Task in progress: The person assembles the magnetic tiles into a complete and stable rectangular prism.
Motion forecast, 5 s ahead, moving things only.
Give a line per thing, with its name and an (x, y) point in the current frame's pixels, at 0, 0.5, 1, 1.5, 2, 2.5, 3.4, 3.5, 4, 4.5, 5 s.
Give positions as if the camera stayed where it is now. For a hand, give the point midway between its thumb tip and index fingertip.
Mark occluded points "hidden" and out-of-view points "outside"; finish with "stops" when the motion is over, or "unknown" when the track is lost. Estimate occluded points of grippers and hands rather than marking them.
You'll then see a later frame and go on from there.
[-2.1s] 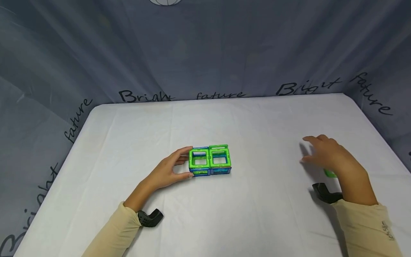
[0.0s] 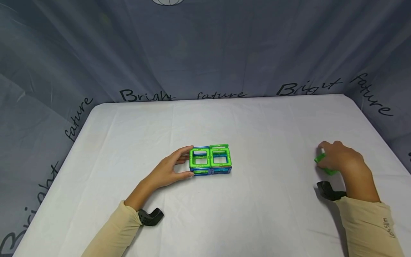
green square magnetic tile: (325, 164) (313, 158) (291, 147) (268, 147) (247, 151) (237, 153) (232, 156) stops
right hand: (327, 157) (316, 153) (295, 143) (272, 144) (251, 149) (240, 151) (234, 155) (233, 155) (232, 154) stops

